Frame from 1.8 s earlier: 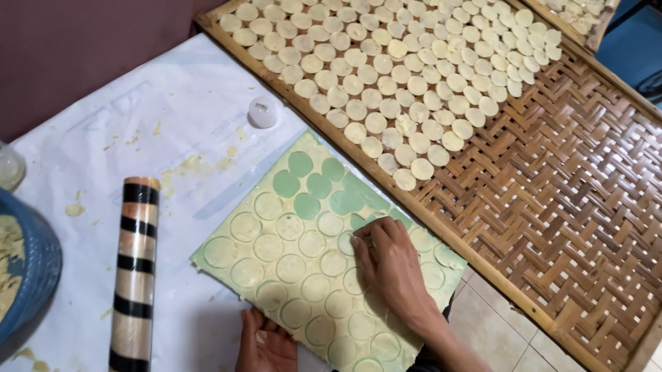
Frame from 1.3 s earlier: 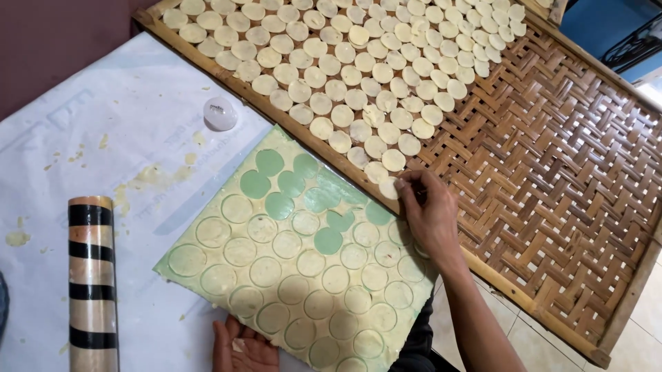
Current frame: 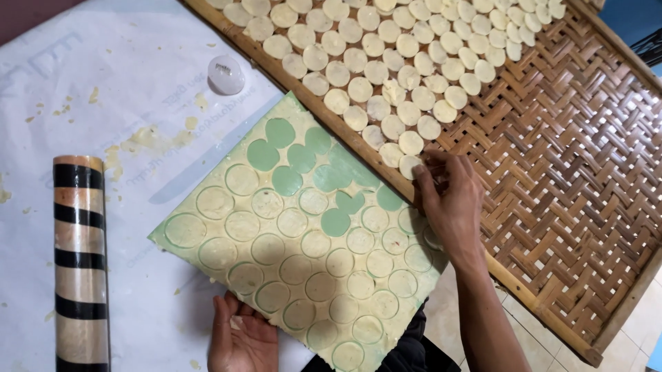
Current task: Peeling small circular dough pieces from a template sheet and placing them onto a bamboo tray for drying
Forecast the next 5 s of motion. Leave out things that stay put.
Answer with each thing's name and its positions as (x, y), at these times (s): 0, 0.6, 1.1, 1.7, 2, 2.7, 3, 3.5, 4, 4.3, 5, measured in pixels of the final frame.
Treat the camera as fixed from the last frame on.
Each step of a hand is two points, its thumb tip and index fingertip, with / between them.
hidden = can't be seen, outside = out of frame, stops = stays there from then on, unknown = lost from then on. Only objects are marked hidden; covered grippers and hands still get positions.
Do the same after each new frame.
small round dough piece: (374, 219) (372, 225) (413, 168) (434, 156) stops
small round dough piece: (313, 200) (313, 200) (313, 200) (313, 200) (313, 200) (387, 171) (444, 144) stops
small round dough piece: (360, 241) (360, 241) (360, 241) (360, 241) (360, 241) (360, 241) (360, 241) (360, 241) (362, 241) (405, 197) (459, 123)
right hand: (416, 168)/(429, 155) (378, 224)/(387, 216) (427, 165)/(429, 162) (401, 198)/(397, 184) (336, 212)/(330, 191) (397, 176)/(397, 172) (454, 144)/(459, 141) (459, 147)/(471, 129) (368, 243)/(375, 240) (418, 200)/(416, 190) (469, 119)/(474, 115)

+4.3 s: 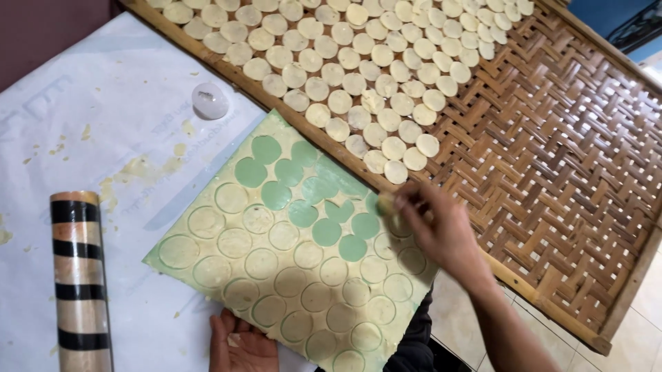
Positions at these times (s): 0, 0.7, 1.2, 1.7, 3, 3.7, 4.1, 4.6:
green template sheet with dough: (293, 246) (293, 243) (301, 248) (304, 250) (297, 244) (268, 238) (264, 192) (285, 197)
small round dough piece: (388, 204) (436, 125) (441, 131) stops
small round dough piece: (308, 255) (308, 255) (308, 255) (309, 259) (452, 111) stops
left hand: (215, 323)/(239, 293) (213, 318)/(240, 289) (221, 326)/(242, 298) (221, 329)/(245, 297) (216, 319)/(241, 289) (198, 324)/(223, 296) (173, 264)/(192, 236) (210, 247)/(228, 222)
right hand: (401, 206)/(398, 195) (444, 120)/(449, 116) (348, 234)/(338, 225) (315, 261)/(320, 257) (460, 107)/(468, 97) (417, 191)/(415, 180) (452, 173)/(422, 176) (429, 220)/(429, 202)

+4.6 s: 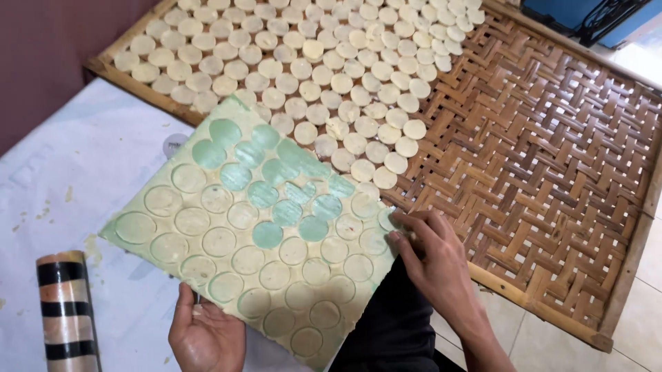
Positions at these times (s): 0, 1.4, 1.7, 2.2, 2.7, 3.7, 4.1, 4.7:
small round dough piece: (373, 241) (372, 239) (403, 148) (420, 114) (427, 115) stops
small round dough piece: (350, 227) (350, 227) (350, 227) (350, 227) (350, 227) (350, 227) (347, 236) (391, 172)
left hand: (183, 289)/(201, 262) (162, 308)/(190, 270) (165, 304)/(193, 269) (170, 302)/(195, 263) (171, 310)/(195, 272) stops
right hand: (394, 236)/(393, 217) (387, 235)/(390, 229) (413, 144)/(416, 143) (423, 107)/(428, 99) (356, 240)/(349, 226) (352, 242)/(359, 230) (347, 239)/(350, 231) (400, 173)/(402, 167)

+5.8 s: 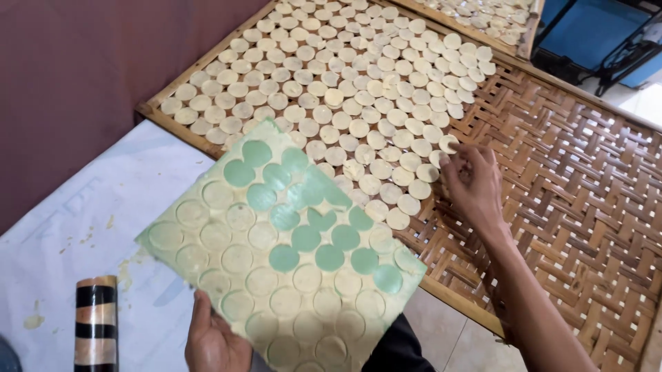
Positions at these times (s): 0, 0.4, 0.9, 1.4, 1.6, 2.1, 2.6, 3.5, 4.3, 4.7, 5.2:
green template sheet with dough: (284, 250) (283, 234) (286, 242) (275, 234) (281, 233) (288, 231) (286, 226) (290, 236) (295, 234) (302, 230) (324, 207)
small round dough piece: (348, 282) (348, 282) (354, 264) (388, 214) (431, 161) (460, 124) (457, 126) (457, 126) (457, 126) (457, 126) hidden
small round dough piece: (370, 304) (370, 304) (370, 304) (370, 304) (370, 304) (370, 304) (370, 304) (385, 275) (433, 193) (468, 120) (471, 114)
left hand: (201, 297)/(215, 273) (191, 275)/(224, 248) (185, 291)/(238, 254) (179, 284)/(233, 244) (181, 280)/(230, 243) (192, 274)/(228, 243) (189, 270)/(235, 237) (191, 281)/(244, 245) (207, 270)/(232, 243) (210, 255)/(240, 232) (237, 224)/(268, 206)
right hand: (441, 159)/(450, 151) (374, 265)/(370, 248) (361, 267)/(365, 257) (402, 213)/(402, 206) (439, 160)/(439, 159) (467, 123)/(472, 118) (397, 263)/(396, 252) (388, 283)/(385, 262) (442, 187)/(444, 186) (474, 116)/(480, 118) (450, 165)/(454, 158)

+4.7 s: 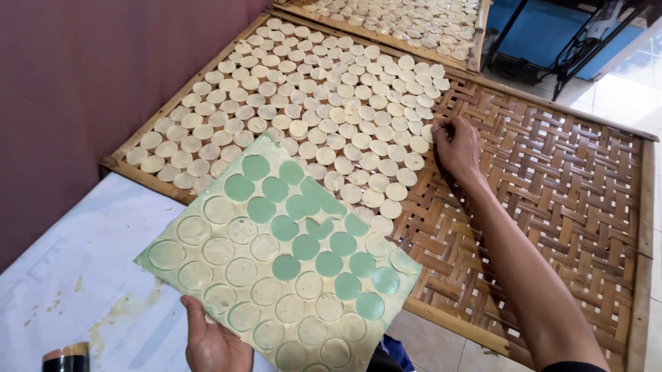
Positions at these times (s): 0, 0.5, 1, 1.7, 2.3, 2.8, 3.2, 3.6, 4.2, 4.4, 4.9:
green template sheet with dough: (279, 260) (299, 235) (307, 240) (304, 239) (313, 237) (311, 237) (317, 241) stops
small round dough piece: (329, 307) (329, 307) (329, 307) (364, 265) (439, 117) stops
small round dough piece: (308, 285) (308, 285) (308, 285) (308, 285) (308, 285) (308, 285) (308, 285) (308, 285) (308, 285) (336, 256) (354, 238)
left hand: (183, 301)/(215, 271) (209, 266)/(241, 241) (212, 269)/(248, 237) (214, 267)/(247, 240) (219, 264)/(251, 240) (218, 264)/(251, 236) (223, 267)/(254, 240) stops
right hand: (435, 128)/(440, 129) (416, 179)/(419, 171) (361, 282)/(362, 269) (377, 266)/(377, 262) (449, 112)/(452, 115) (441, 122)/(448, 111) (345, 260)/(348, 250) (364, 257)/(363, 242) (354, 262)/(352, 247) (340, 267)/(345, 252) (362, 237)/(364, 212)

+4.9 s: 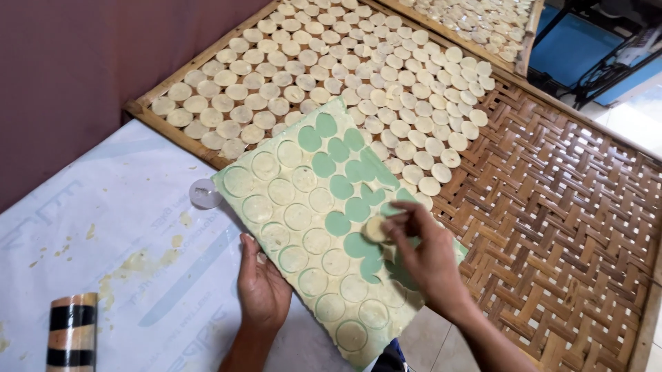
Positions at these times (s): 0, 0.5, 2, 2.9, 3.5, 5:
small round dough piece: (376, 228) (475, 111) (482, 107) stops
small round dough piece: (321, 199) (321, 199) (321, 199) (355, 196) (496, 95) (488, 90)
small round dough piece: (303, 178) (303, 178) (303, 178) (303, 178) (303, 178) (328, 177)
right hand: (387, 229)/(392, 203) (482, 107)/(481, 103) (343, 215)/(356, 214) (361, 196)/(363, 191) (501, 95)/(504, 95) (337, 173)/(337, 167)

